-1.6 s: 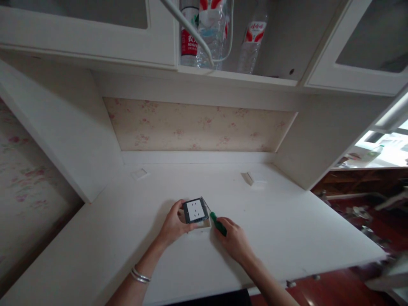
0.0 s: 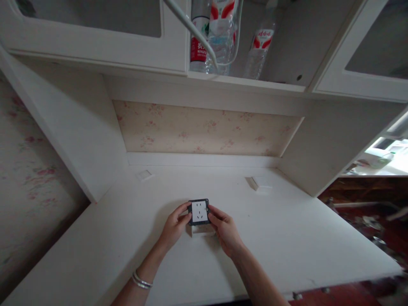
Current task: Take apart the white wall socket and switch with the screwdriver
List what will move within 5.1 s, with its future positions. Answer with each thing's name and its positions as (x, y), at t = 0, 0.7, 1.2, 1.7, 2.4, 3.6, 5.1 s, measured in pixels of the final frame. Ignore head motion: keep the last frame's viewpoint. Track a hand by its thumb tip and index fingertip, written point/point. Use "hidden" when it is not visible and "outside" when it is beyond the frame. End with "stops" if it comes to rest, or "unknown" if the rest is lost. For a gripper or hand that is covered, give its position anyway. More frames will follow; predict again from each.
left hand: (192, 214)/(192, 204) (189, 209)/(188, 203) (189, 211)/(191, 207) (190, 214)/(189, 207) (189, 211)/(188, 206) (191, 214)/(192, 207) (193, 214)/(192, 214)

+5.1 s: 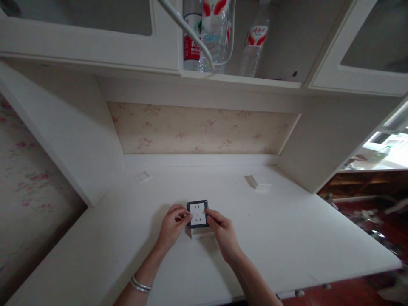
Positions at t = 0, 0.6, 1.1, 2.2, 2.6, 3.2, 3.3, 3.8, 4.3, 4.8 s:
green-handled screwdriver: hidden hidden (217, 231) (217, 231) (217, 231) (217, 231) (217, 231) (217, 231) (217, 220) (222, 223)
dark-edged socket module: (198, 213) (196, 213) (188, 212) (180, 203) (177, 197) (158, 186) (156, 184) (147, 180) stops
white socket back box: (201, 233) (201, 233) (201, 233) (201, 233) (201, 233) (201, 233) (201, 233) (201, 233) (201, 233) (182, 187)
left hand: (192, 215)/(191, 215) (190, 216)/(190, 215) (193, 220)/(194, 213) (171, 205)/(172, 204) (148, 188)/(149, 188) (143, 178)/(144, 178) (140, 179)/(140, 180) (133, 184)/(130, 182) (184, 224)/(188, 214) (174, 196)/(182, 192)
right hand: (207, 217)/(204, 211) (206, 216)/(204, 208) (196, 218)/(194, 210) (189, 203)/(186, 199) (184, 195)/(181, 193) (163, 194)/(161, 188) (161, 192)/(159, 187) (174, 189)/(170, 188) (218, 226)/(215, 215) (219, 227)/(215, 221)

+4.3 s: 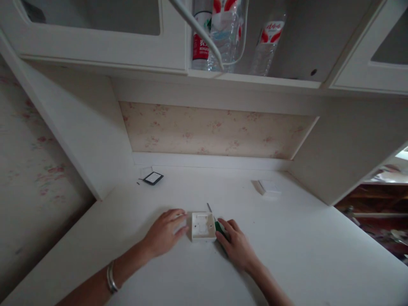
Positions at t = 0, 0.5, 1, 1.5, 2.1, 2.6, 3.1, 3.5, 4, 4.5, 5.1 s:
green-handled screwdriver: (218, 226) (225, 230) (225, 225) (225, 227) (224, 233) stops
white socket back box: (203, 226) (186, 187) (169, 168) (165, 168) stops
wall switch body with box: (269, 188) (269, 188) (269, 188) (269, 188) (269, 188) (269, 188) (269, 187) (269, 187) (264, 189) (204, 201) (193, 218)
white switch cover frame: hidden hidden hidden hidden hidden hidden hidden hidden hidden (205, 199) (193, 216)
left hand: (185, 225)/(189, 216) (177, 196)/(185, 192) (177, 175)/(173, 175) (174, 176)/(175, 176) (189, 233)/(190, 227) (189, 252)/(192, 251) (190, 254)/(193, 251) (190, 250)/(193, 250) (191, 247)/(193, 246) (202, 223)/(189, 197) (189, 232)/(189, 207)
right hand: (220, 232)/(217, 220) (221, 233)/(217, 226) (221, 232)/(216, 225) (218, 236)/(216, 224) (217, 242)/(218, 223) (234, 210)/(235, 204) (265, 193)/(283, 187) (265, 190)/(282, 186) (261, 190)/(276, 187) (207, 213)/(218, 195) (204, 228)/(205, 217)

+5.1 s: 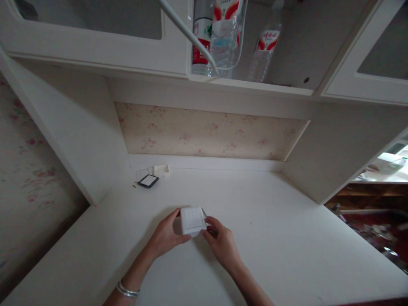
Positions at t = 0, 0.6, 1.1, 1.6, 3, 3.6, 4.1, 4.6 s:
wall switch body with box: (193, 222) (191, 229) stops
white switch cover frame: (193, 219) (191, 227) (192, 227) (192, 228) (194, 230) (194, 229) (143, 207) (118, 195)
left hand: (189, 236)/(188, 210) (183, 245)/(183, 213) (184, 244)/(185, 215) (186, 244)/(188, 217) (188, 245)/(189, 216) (189, 241)/(188, 214) (145, 212)/(135, 202) (124, 199)/(115, 197)
right hand: (204, 231)/(204, 220) (204, 243)/(201, 231) (205, 243)/(201, 233) (205, 242)/(202, 233) (203, 243)/(203, 227) (204, 242)/(203, 225) (203, 242)/(203, 231) (202, 242)/(203, 231)

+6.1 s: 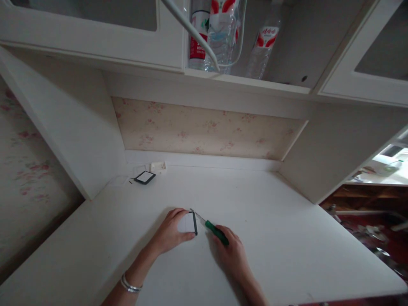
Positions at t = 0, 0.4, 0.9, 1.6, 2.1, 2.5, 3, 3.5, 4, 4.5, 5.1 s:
green-handled screwdriver: (213, 229) (231, 213) (224, 220) (213, 214) (225, 218) (227, 225) (222, 216) (224, 222) (225, 223) (225, 225) (229, 229)
white switch rocker: (190, 222) (190, 225) (190, 225) (191, 225) (189, 224) (190, 224) (190, 224) (189, 224) (189, 225) (190, 223) (171, 194)
left hand: (192, 235)/(191, 213) (191, 242)/(192, 215) (192, 243)/(191, 216) (193, 243)/(192, 216) (192, 242)/(192, 215) (193, 238)/(191, 217) (193, 237)/(191, 215) (193, 237)/(190, 216) (193, 237)/(191, 216) (195, 236)/(191, 215) (173, 199)/(170, 189)
right hand: (217, 236)/(215, 228) (240, 210)/(248, 206) (227, 214)/(236, 207) (212, 207)/(218, 207) (227, 208)/(234, 213) (233, 216)/(238, 224) (226, 208)/(231, 212) (229, 211)/(234, 219) (231, 227)/(236, 222) (231, 216)/(232, 221) (239, 225)/(239, 228)

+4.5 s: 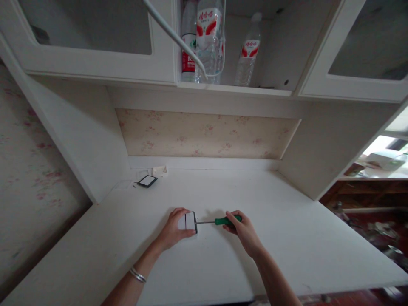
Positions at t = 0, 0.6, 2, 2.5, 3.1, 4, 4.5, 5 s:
green-handled screwdriver: (222, 221) (227, 226) (213, 220) (215, 224) (221, 229) stops
white switch cover frame: (124, 184) (124, 184) (124, 184) (124, 184) (124, 184) (124, 184) (124, 184) (114, 186)
white switch rocker: (190, 221) (172, 195) (167, 181) stops
white switch rocker: (182, 223) (181, 223) (180, 222) (179, 220) (174, 189) hidden hidden hidden
left hand: (194, 233)/(191, 213) (174, 200)/(171, 191) (181, 234)/(186, 215) (181, 233)/(185, 213) (178, 192)/(178, 188) (119, 198)/(119, 198) (123, 194)/(124, 190) (120, 194)/(121, 196)
right hand: (228, 212)/(230, 217) (235, 221)/(237, 224) (219, 214)/(220, 217) (223, 220)/(222, 222) (229, 224)/(228, 227) stops

